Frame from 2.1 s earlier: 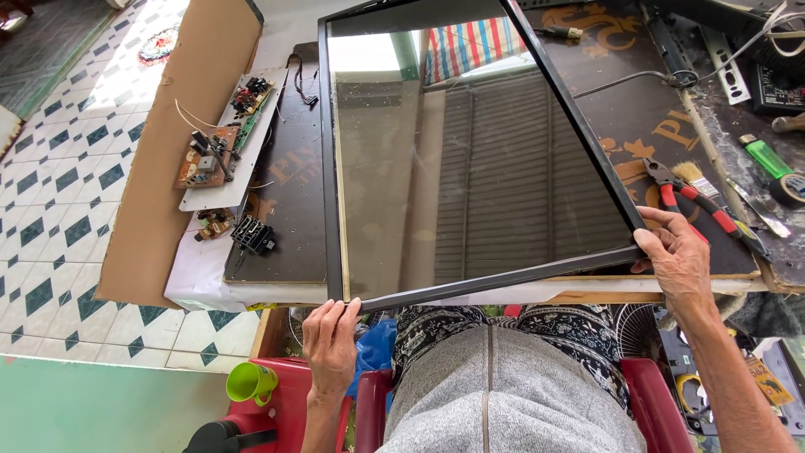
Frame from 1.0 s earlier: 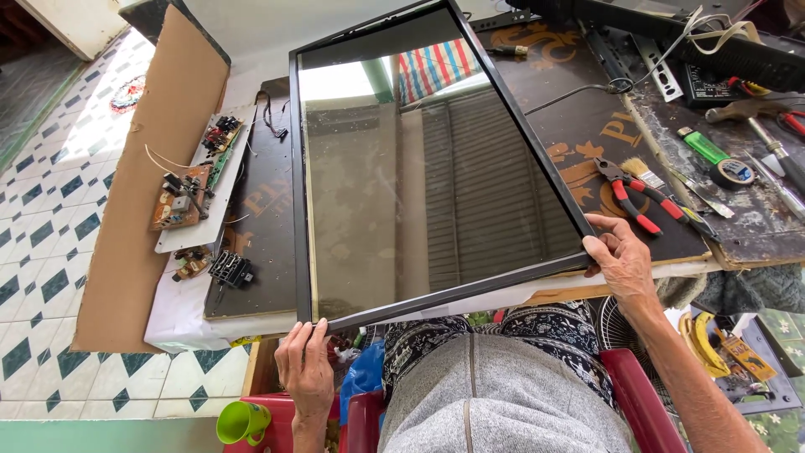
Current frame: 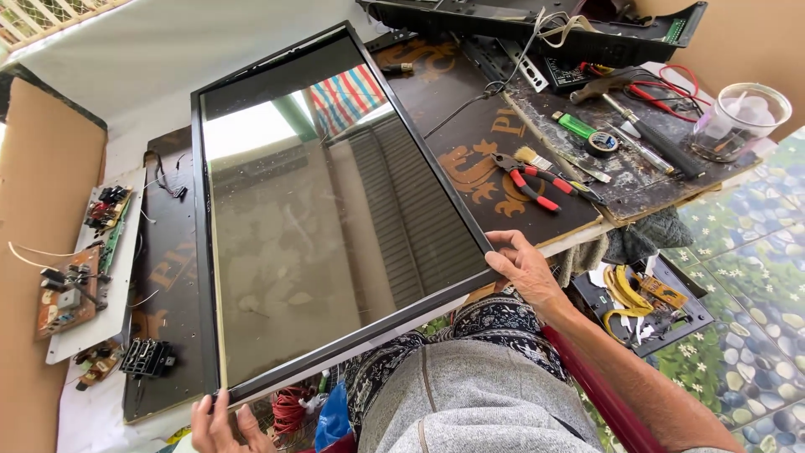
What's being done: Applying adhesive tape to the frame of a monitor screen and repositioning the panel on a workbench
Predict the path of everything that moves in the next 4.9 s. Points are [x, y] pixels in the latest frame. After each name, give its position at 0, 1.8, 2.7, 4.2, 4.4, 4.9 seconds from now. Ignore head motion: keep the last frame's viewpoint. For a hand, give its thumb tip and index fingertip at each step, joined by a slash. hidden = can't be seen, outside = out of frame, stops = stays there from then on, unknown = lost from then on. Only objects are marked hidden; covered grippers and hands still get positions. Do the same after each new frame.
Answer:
black-framed monitor screen panel: [314, 199] [270, 314] [335, 207] [321, 183] stops
left hand: [243, 404]/[221, 392] [236, 394]/[201, 393] [227, 382]/[193, 381] [238, 365]/[209, 363] [234, 364]/[207, 362] [227, 364]/[202, 362]

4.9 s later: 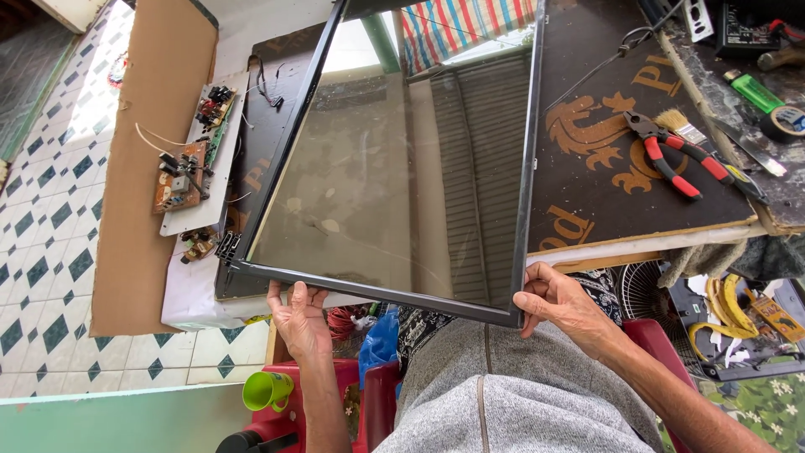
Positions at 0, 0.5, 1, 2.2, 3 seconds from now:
right hand: [514, 297]/[514, 290] [513, 296]/[515, 292] [509, 298]/[513, 294] [529, 163]/[528, 167] [525, 160]/[527, 164]

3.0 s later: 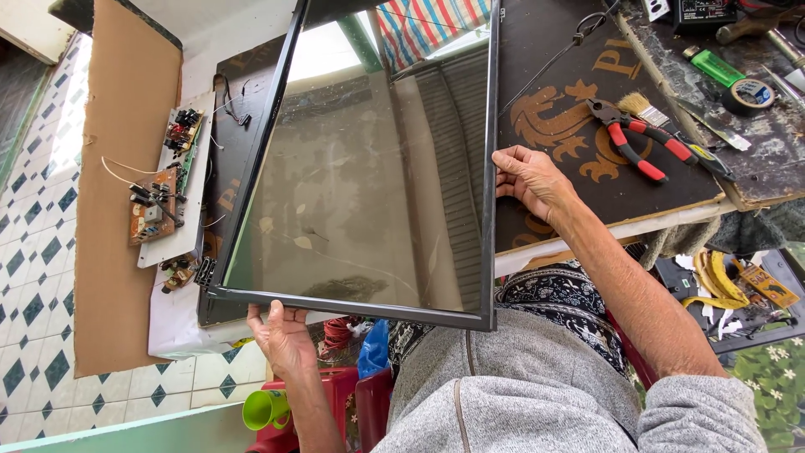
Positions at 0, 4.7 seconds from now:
black-framed monitor screen panel: [379, 141] [360, 153]
left hand: [276, 304]/[254, 298] [241, 254]/[217, 257]
right hand: [493, 155]/[495, 158] [455, 74]/[467, 81]

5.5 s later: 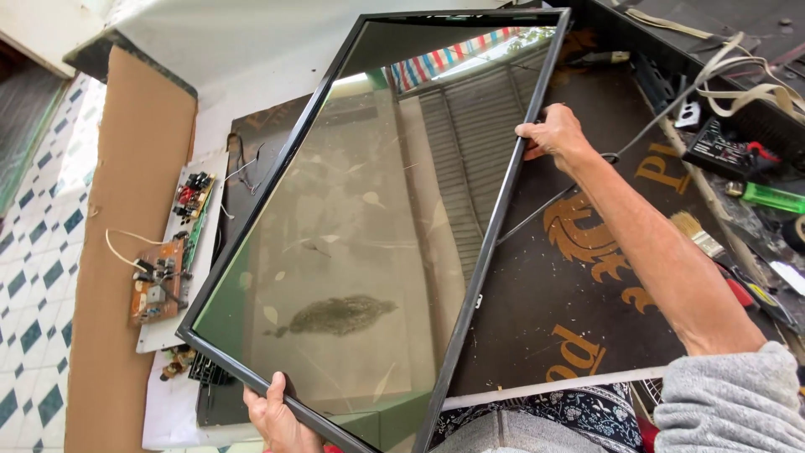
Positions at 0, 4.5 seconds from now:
left hand: [279, 379]/[255, 368] [250, 371]/[230, 364]
right hand: [516, 132]/[523, 131] [705, 150]/[697, 134]

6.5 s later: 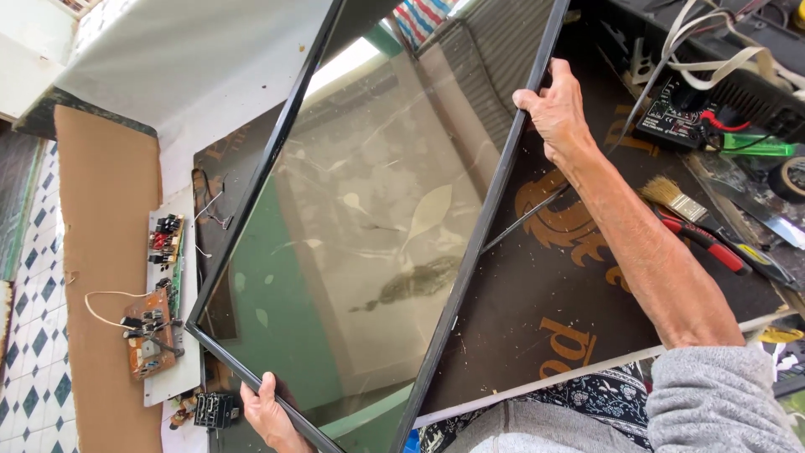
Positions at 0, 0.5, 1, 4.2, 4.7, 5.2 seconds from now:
black-framed monitor screen panel: [377, 195] [379, 197] [380, 207] [383, 195] [383, 197] [368, 212]
left hand: [269, 376]/[259, 371] [255, 378]/[232, 371] [249, 383]/[231, 372] unknown
right hand: [517, 95]/[528, 70] [517, 88]/[540, 67] [553, 123]/[542, 109] outside outside unknown

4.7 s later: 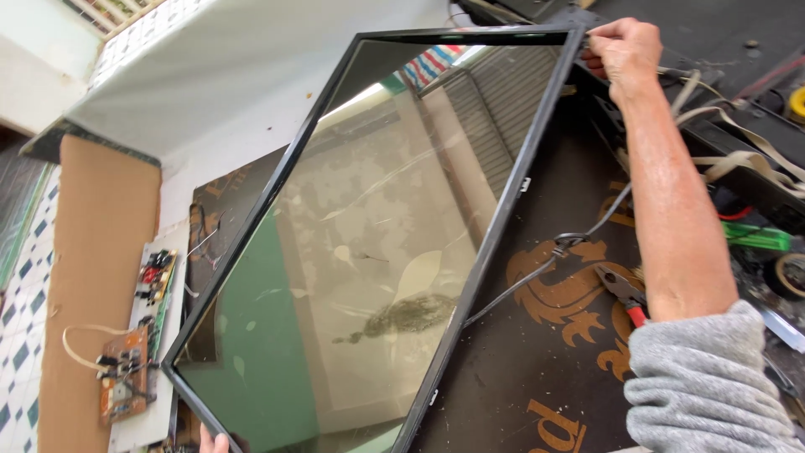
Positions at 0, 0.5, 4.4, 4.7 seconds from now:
black-framed monitor screen panel: [377, 233] [363, 246] hidden [376, 232]
red and black pliers: [631, 306] [631, 306] [616, 315] [605, 315]

